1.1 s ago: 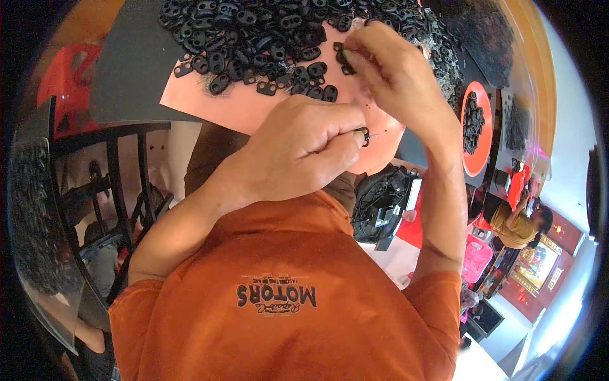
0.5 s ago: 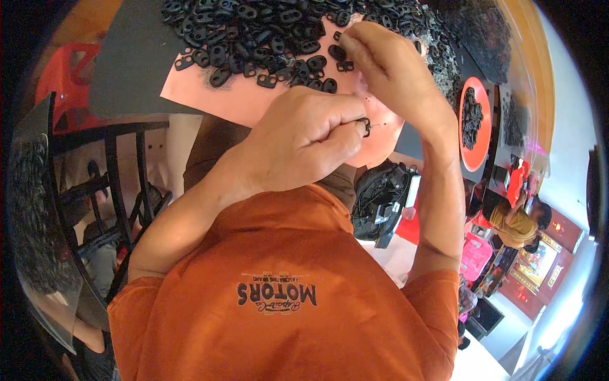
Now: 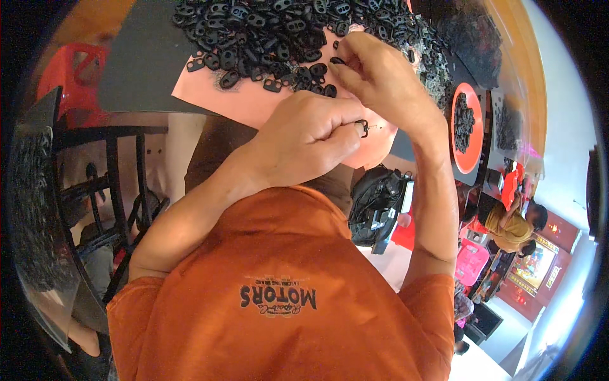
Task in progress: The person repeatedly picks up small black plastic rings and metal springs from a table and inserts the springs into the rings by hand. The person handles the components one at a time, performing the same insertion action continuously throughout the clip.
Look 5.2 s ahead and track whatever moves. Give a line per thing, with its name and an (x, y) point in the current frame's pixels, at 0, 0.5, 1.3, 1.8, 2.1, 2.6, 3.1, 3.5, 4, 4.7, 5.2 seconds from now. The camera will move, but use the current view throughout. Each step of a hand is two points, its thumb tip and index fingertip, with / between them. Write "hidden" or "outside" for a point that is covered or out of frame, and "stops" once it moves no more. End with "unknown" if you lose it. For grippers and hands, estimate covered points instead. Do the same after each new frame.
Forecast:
small black plastic insert with metal spring: (363, 129) (361, 130) (357, 115) (350, 113) (351, 116) (355, 121) (356, 123) (359, 125) (360, 122) (358, 112) hidden
black oval plastic ring housing: (337, 61) (346, 66) (359, 88) (371, 100) (378, 108) (378, 115) (374, 121) (370, 125) (371, 121) (367, 108) (366, 129)
left hand: (358, 129)/(344, 136) (354, 129)/(344, 135) (348, 115)/(349, 130) (344, 110)/(346, 128) (343, 112)/(341, 128) (347, 118)/(339, 139) (346, 122)/(335, 141) (345, 128)/(328, 138) (351, 126)/(339, 142) (355, 116)/(347, 135) (362, 114)/(340, 139)
right hand: (336, 66)/(355, 61) (348, 76)/(356, 71) (364, 87)/(353, 78) (371, 105)/(362, 123) (393, 97)/(380, 121) (385, 101)/(381, 129) (383, 108)/(376, 130) (379, 112)/(374, 138) (381, 111)/(377, 140) (358, 118)/(369, 104) (351, 144)/(364, 110)

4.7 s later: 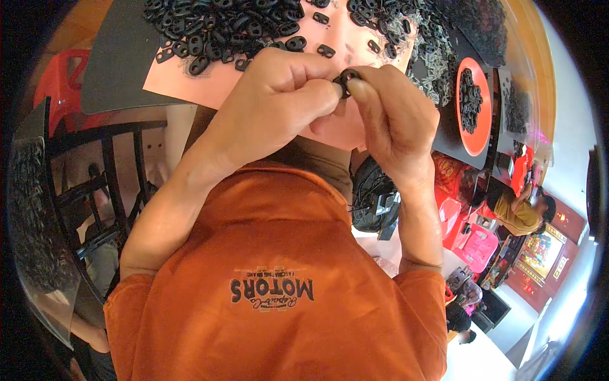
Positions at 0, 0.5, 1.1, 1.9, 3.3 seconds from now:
black oval plastic ring housing: (349, 80) (348, 103) (343, 111) (339, 105) (352, 110)
left hand: (337, 89)/(331, 113) (342, 86)/(319, 117) (332, 95)/(300, 119) (330, 100)/(300, 122) (343, 96)/(319, 120)
right hand: (342, 93)/(355, 75) (336, 123)/(347, 82) (318, 132)/(352, 102) (311, 134)/(342, 103) (367, 119)/(363, 100)

